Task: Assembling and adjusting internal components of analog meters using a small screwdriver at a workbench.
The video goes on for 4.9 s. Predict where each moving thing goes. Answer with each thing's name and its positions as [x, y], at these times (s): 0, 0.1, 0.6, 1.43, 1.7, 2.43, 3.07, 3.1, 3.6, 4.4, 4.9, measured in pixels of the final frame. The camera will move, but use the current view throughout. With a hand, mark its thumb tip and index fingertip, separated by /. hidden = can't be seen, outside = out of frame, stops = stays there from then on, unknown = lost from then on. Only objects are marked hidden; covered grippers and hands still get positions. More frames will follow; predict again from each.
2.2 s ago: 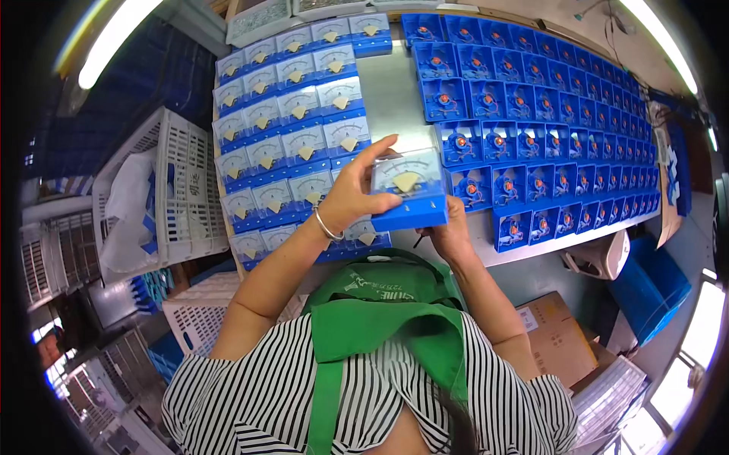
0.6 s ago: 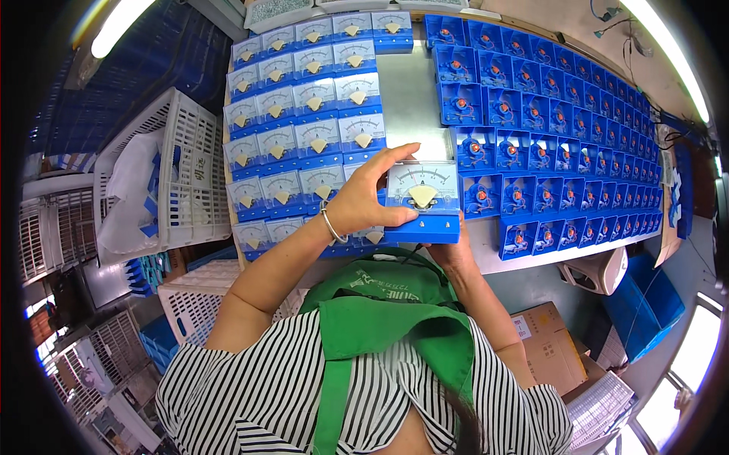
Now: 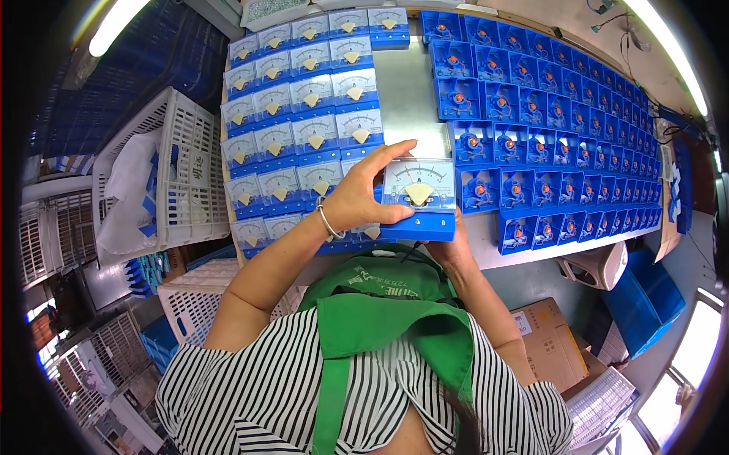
blue analog meter: [418, 199] [419, 200] [417, 201] [414, 189] [410, 191] [409, 198] [403, 198] [403, 197] [406, 203] [404, 205] [411, 199]
small red-handled screwdriver: [418, 245] [418, 246] [422, 244] [464, 196] [443, 214] [442, 212] [442, 210] [444, 209] [453, 217] [450, 215] [498, 208]
left hand: [409, 218]/[414, 144] [410, 218]/[415, 144] [407, 219]/[413, 146] [406, 209]/[413, 145] [402, 210]/[410, 148] [401, 216]/[409, 155] [397, 215]/[399, 150] [397, 215]/[399, 150] [398, 220]/[398, 155] [397, 222]/[395, 157] [401, 219]/[397, 143]
right hand: [425, 205]/[423, 204] [427, 207]/[424, 207] [423, 209]/[420, 205] [459, 195]/[471, 174] [431, 225]/[435, 203] [419, 211]/[446, 203] [433, 215]/[437, 199] [435, 215]/[439, 199] [442, 215]/[454, 204] [438, 213]/[450, 201] [494, 198]/[491, 193]

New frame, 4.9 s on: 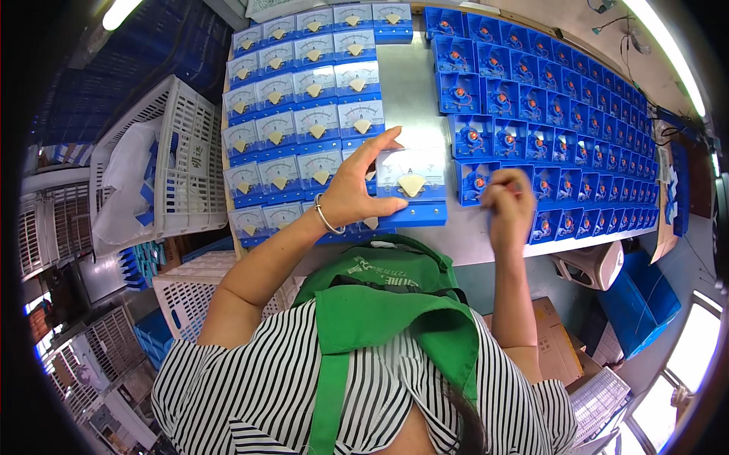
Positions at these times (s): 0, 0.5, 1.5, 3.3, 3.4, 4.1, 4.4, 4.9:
blue analog meter: [411, 187] [431, 198] [426, 201] [485, 228] stops
blue analog meter: [393, 22] [393, 22] [393, 22] [425, 99] [426, 110] [419, 190] [423, 188] [426, 185]
small red-handled screwdriver: [497, 198] hidden hidden [465, 183] [457, 185] [419, 238] hidden hidden
left hand: [401, 206]/[398, 131] [422, 216]/[419, 136] unknown
right hand: [493, 188]/[491, 183] [435, 211]/[431, 198] [437, 212]/[425, 200] [451, 179]/[447, 172] [442, 176]/[436, 170] [428, 194]/[419, 183] [434, 198]/[426, 185] [438, 203]/[430, 193]

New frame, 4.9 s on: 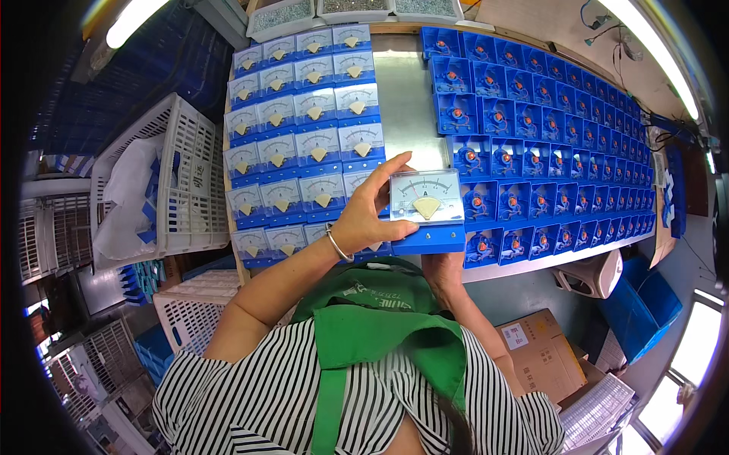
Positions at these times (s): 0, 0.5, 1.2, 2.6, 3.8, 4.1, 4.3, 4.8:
blue analog meter: [427, 210] [425, 210] [399, 204] [404, 220] [403, 180] [394, 66] [409, 50] [395, 44]
blue analog meter: [374, 248] [374, 248] [374, 248] [374, 248] [374, 248] [374, 248] [376, 247] [379, 220]
small red-handled screwdriver: hidden hidden [471, 226] [444, 228] [449, 229] [450, 212] [450, 202] [451, 178]
left hand: [411, 231]/[407, 156] [412, 231]/[406, 159] [391, 221]/[388, 157] [398, 236]/[398, 171] [393, 200]/[379, 135] [366, 225]/[365, 188] [363, 264]/[367, 230] [367, 242]/[367, 195]
right hand: [439, 225]/[430, 215] [435, 227]/[431, 214] [466, 219]/[468, 201] [421, 230]/[453, 219] [444, 189]/[435, 199] [391, 95]/[399, 91] [398, 73]/[404, 70] [425, 172]/[423, 169]

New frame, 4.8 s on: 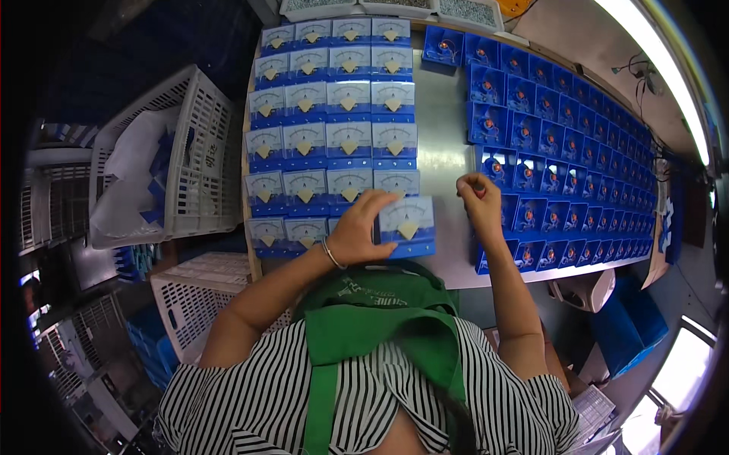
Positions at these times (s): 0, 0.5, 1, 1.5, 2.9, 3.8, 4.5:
blue analog meter: [407, 226] [416, 221] [417, 222] [406, 210] [404, 231] [405, 235] [450, 98]
small red-handled screwdriver: [477, 192] [418, 263] [433, 247] [447, 231] [435, 246] [450, 239] hidden
left hand: [391, 246]/[397, 200] [398, 233]/[402, 168] [398, 236]/[401, 168] [388, 226]/[392, 160] [389, 242]/[402, 179] [387, 244]/[398, 182] [388, 212]/[400, 168]
right hand: [453, 183]/[451, 179] [418, 229]/[416, 232] [419, 227]/[416, 226] [434, 228]/[434, 218] [419, 251]/[435, 235] [448, 241]/[455, 224] [434, 116]/[440, 115]

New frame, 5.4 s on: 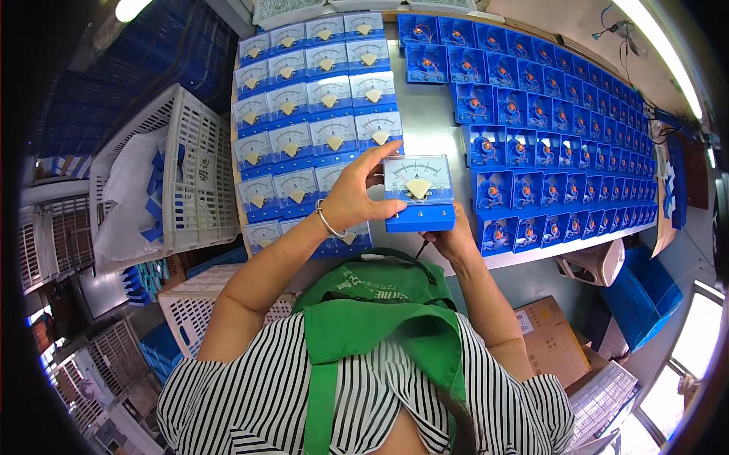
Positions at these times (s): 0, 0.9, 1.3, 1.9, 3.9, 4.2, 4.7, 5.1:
blue analog meter: [418, 193] [420, 195] [407, 191] [398, 202] [393, 204] [412, 170] [428, 105] [428, 105]
blue analog meter: [379, 132] [379, 132] [379, 132] [379, 132] [379, 132] [379, 132] [389, 141] [403, 191]
small red-handled screwdriver: [427, 241] hidden hidden [445, 205] [443, 202] [452, 216] [449, 140] [417, 237]
right hand: [422, 208]/[419, 209] [429, 207]/[422, 209] [428, 213]/[426, 201] [449, 209]/[453, 183] [451, 202]/[453, 187] [448, 175]/[441, 186] [435, 136]/[436, 131] [412, 204]/[408, 204]

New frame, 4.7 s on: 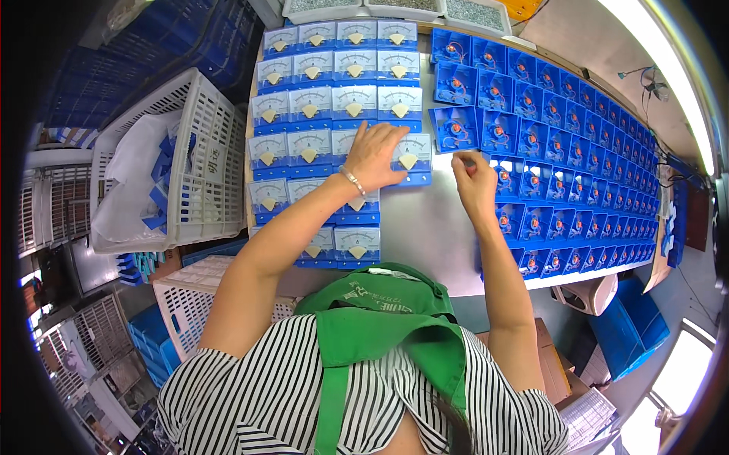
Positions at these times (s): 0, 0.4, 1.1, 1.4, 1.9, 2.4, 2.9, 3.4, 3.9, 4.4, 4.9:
blue analog meter: [409, 159] [423, 217] [425, 221] [424, 220] [414, 211] [415, 216] [411, 212] [408, 214] [410, 220] [409, 220] [411, 207]
small red-handled screwdriver: [468, 165] [427, 261] [439, 245] [444, 239] [452, 230] [462, 231] [450, 238] [439, 239] [444, 241] [453, 241] [483, 227]
left hand: [402, 174]/[406, 129] [416, 234]/[425, 161] [418, 242]/[423, 164] unknown
right hand: [455, 160]/[457, 155] [426, 227]/[423, 227] [428, 235]/[423, 227] [429, 234]/[423, 227] [435, 230]/[439, 210] [459, 233]/[473, 210] [440, 240]/[459, 223] [424, 247]/[434, 223] [426, 242]/[451, 231] [445, 242]/[458, 230] [482, 213]/[477, 203]

